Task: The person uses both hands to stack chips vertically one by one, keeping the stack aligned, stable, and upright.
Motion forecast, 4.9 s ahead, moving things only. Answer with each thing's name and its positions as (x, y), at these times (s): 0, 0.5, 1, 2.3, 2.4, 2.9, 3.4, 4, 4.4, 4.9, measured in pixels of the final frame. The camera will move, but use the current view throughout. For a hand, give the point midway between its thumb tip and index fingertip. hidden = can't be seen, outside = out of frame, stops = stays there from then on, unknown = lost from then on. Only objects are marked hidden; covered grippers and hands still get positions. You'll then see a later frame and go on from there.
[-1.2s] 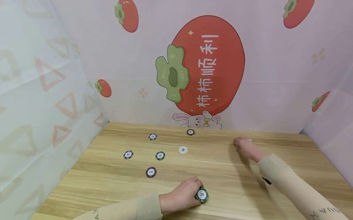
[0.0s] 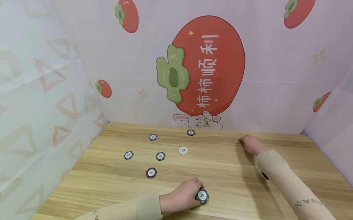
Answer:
white 500 poker chip: hidden hidden (248, 145) (234, 160) (233, 162) (228, 168) (222, 175) (214, 183) (211, 189) (208, 193)
right hand: (239, 143) (244, 144) (245, 144) (230, 157) (228, 159) (224, 165) (217, 171) (210, 180) (208, 186) (206, 190)

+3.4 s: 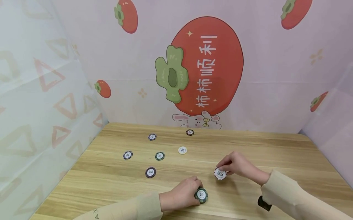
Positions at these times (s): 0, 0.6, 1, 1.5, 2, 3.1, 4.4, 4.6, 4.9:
white 500 poker chip: (221, 174) (213, 182) (210, 188) (207, 192) (203, 194) stops
left hand: (199, 199) (199, 199) (198, 199) (198, 199) (199, 199) (197, 199) (172, 172) (168, 170) (160, 169)
right hand: (216, 171) (209, 179) (207, 185) (205, 189) (202, 192) (201, 193) (198, 200) stops

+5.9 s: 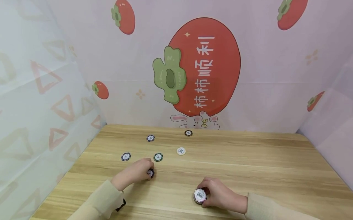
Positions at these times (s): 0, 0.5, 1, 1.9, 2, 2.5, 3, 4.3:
purple 100 poker chip: (149, 174) (149, 174) (148, 177) (168, 185) (169, 185) (178, 186) (184, 187) (194, 192)
left hand: (148, 176) (147, 175) (147, 176) (166, 183) (167, 183) (175, 183) (180, 184) (189, 190)

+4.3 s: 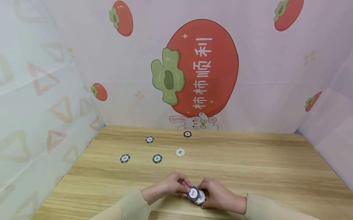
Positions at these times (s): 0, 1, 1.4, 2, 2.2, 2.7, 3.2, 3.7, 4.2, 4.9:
purple 100 poker chip: (193, 193) (197, 195) stops
left hand: (188, 191) (191, 193) (193, 194) (194, 193) (194, 191) (186, 178) (173, 163) (163, 159) (157, 160) (157, 159)

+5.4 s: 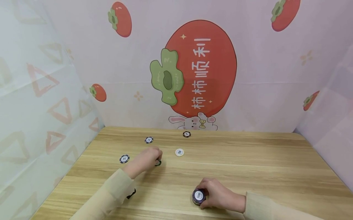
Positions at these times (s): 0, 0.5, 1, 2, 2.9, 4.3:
green 20 poker chip: (158, 163) (163, 170) (171, 178) (184, 184) (192, 191) (198, 195)
left hand: (156, 162) (161, 170) (170, 178) (182, 182) (187, 189) (193, 193)

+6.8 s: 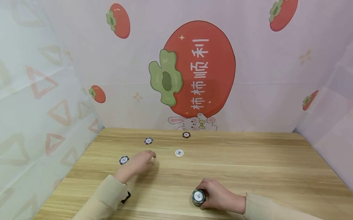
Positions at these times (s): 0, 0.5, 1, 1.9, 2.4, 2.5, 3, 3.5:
blue 10 poker chip: (124, 160) hidden hidden (126, 159) (126, 162) (126, 162) (126, 155) (138, 163)
left hand: (152, 162) (137, 156) (127, 157) (121, 161) (123, 161) (123, 161) (124, 153) (138, 163)
right hand: (195, 203) (195, 203) (195, 203) (195, 203) (194, 204) (194, 204) (185, 196) (186, 196)

